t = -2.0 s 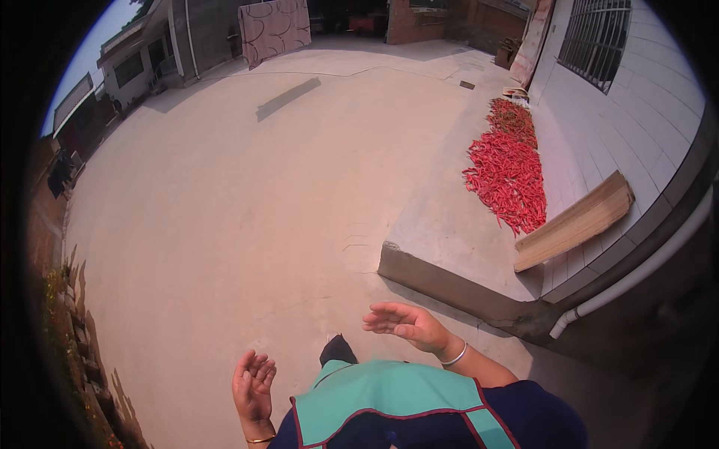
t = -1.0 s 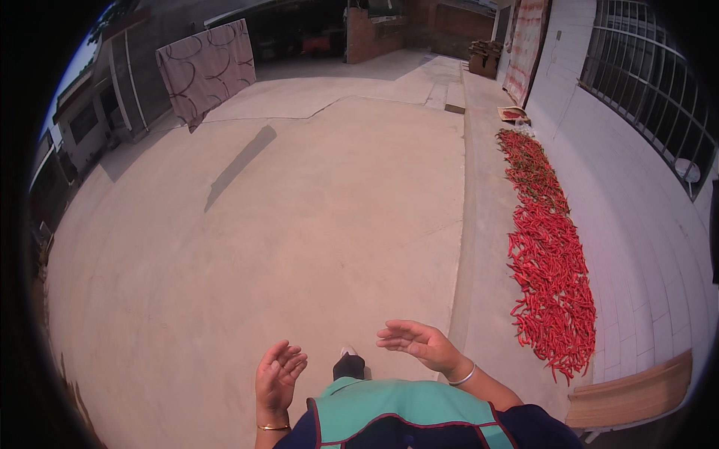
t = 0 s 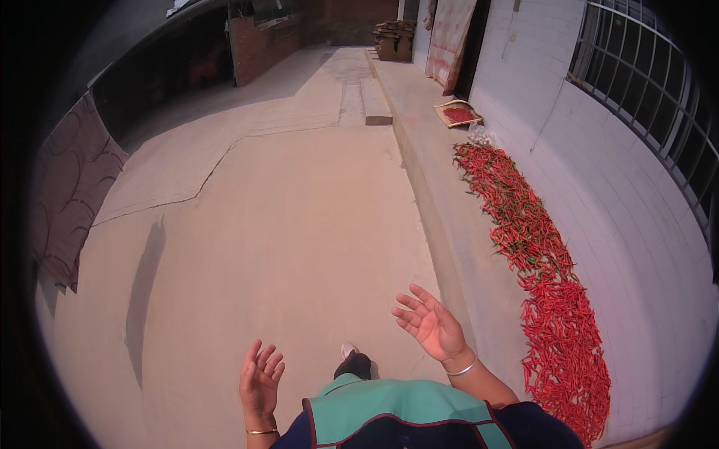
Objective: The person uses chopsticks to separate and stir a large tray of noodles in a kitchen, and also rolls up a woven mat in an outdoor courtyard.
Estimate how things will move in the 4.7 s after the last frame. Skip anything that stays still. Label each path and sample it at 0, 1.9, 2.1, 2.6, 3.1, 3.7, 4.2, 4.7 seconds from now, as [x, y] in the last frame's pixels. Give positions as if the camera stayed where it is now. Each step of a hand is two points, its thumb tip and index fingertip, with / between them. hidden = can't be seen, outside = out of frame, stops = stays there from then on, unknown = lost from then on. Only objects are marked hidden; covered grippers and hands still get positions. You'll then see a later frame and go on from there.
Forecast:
pair of wooden chopsticks: hidden [450, 117] [450, 117] [450, 117] [450, 117] [450, 117] [453, 117] [465, 119]
left hand: [251, 360]/[257, 339] [376, 62]/[379, 66] [395, 58]/[400, 62] [422, 62]/[426, 67] [442, 82]/[444, 86] [448, 79]/[450, 85] stops
right hand: [441, 300]/[414, 285] [413, 71]/[414, 75] [417, 71]/[419, 76] [430, 71]/[433, 73] [443, 86]/[444, 88] [453, 124]/[452, 125] [456, 124]/[455, 124] [463, 125]/[464, 127]

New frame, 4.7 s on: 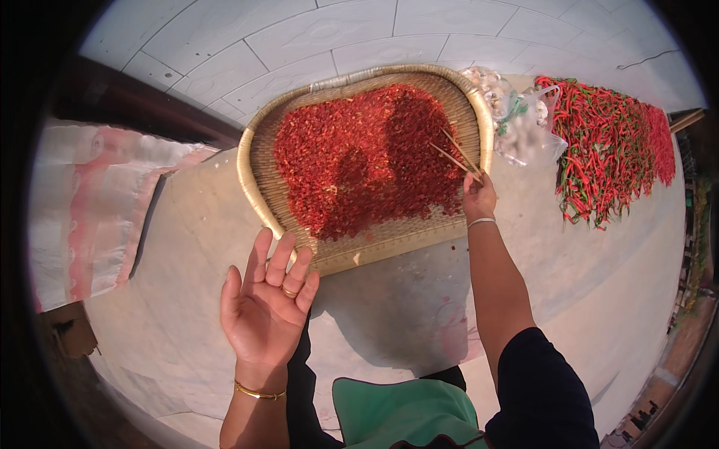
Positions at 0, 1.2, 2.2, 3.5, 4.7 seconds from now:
pair of wooden chopsticks: [461, 158] [326, 143] [385, 164] [459, 197] [422, 182]
left hand: [230, 267]/[266, 230] [265, 175]/[273, 174] [282, 185]/[286, 187] [286, 214]/[289, 213] [287, 208]/[292, 205]
right hand: [483, 172]/[477, 168] [349, 142]/[344, 141] [412, 168]/[407, 163] [492, 209]/[485, 202] [452, 197]/[445, 192]

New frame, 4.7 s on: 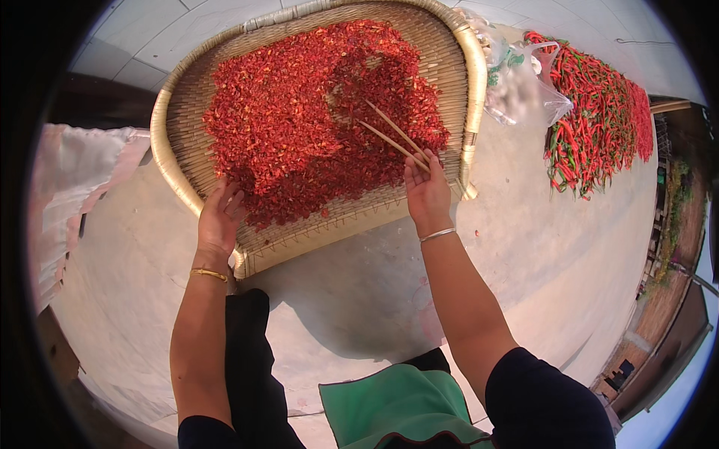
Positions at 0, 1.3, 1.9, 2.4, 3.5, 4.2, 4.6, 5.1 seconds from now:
pair of wooden chopsticks: [398, 138] [446, 194] [446, 194] hidden hidden hidden hidden hidden
left hand: [219, 184]/[228, 178] outside/[573, 446] outside [572, 445]/[572, 438] outside outside [581, 432]/[579, 430] [605, 406]/[603, 404]
right hand: [433, 157]/[423, 151] [587, 430]/[585, 425] outside outside outside outside [572, 443]/[574, 438] [597, 415]/[599, 411]

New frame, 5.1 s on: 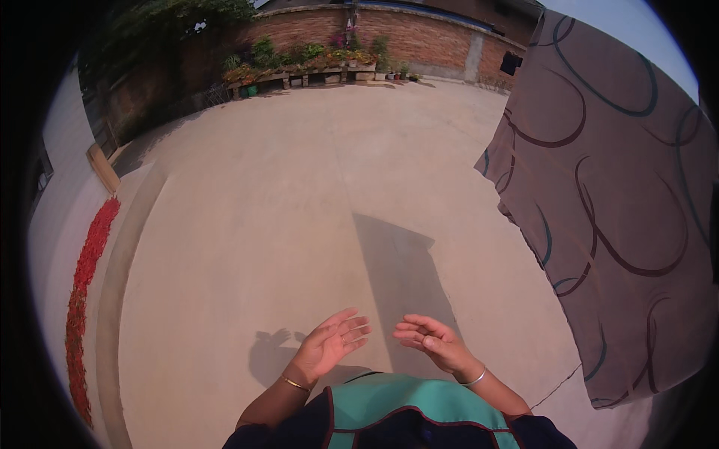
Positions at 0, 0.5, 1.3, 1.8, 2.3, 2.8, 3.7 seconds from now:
mauve bedsheet with swirl pattern: [612, 202] [612, 202] [612, 202] [626, 214] [622, 231] [622, 194] [603, 181]
left hand: [334, 327]/[356, 313] [392, 167]/[405, 170] [486, 99]/[495, 102] [525, 85]/[534, 83] [545, 78]/[548, 82] [538, 55]/[541, 57] [498, 40]/[505, 40]
right hand: [423, 339]/[406, 319] [436, 175]/[429, 169] [491, 112]/[500, 110] [523, 79]/[531, 70] [530, 65]/[535, 68] [487, 18]/[494, 19] [460, 22]/[463, 15]

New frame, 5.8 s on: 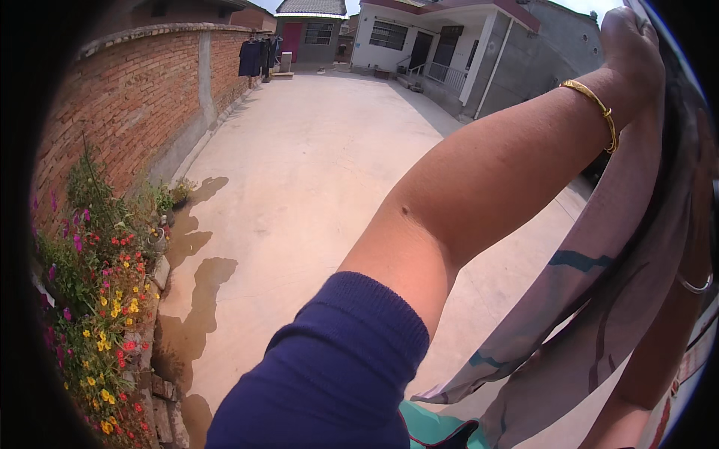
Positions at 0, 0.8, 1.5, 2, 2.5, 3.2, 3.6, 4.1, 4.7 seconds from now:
mauve bedsheet with swirl pattern: [607, 281] [532, 156] [215, 41] [210, 112] [249, 162] [450, 157] [488, 173] [488, 173] hidden
left hand: [633, 21]/[639, 38] outside unknown
right hand: [667, 107]/[668, 85] [555, 204]/[576, 133] [188, 10]/outside [190, 200]/[186, 165] [299, 408]/[309, 397] [423, 391]/[435, 381] [515, 336]/[520, 326] [553, 251]/[557, 243] [535, 170]/[532, 169]

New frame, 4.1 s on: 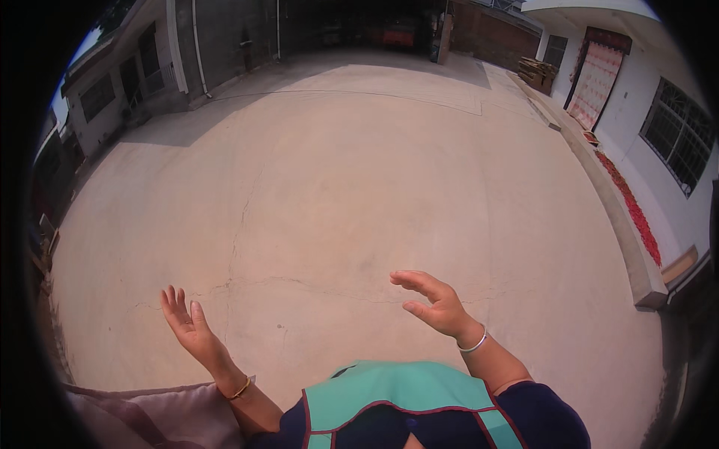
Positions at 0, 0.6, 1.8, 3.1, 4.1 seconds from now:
left hand: [197, 307]/[167, 290] [148, 185]/[146, 185] [105, 166]/[104, 174] [83, 169]/[80, 176] [72, 176]/[71, 182]
right hand: [405, 307]/[398, 277] [240, 118]/[238, 116] [141, 123]/[138, 129] [105, 141]/[105, 144] [86, 155]/[85, 158]

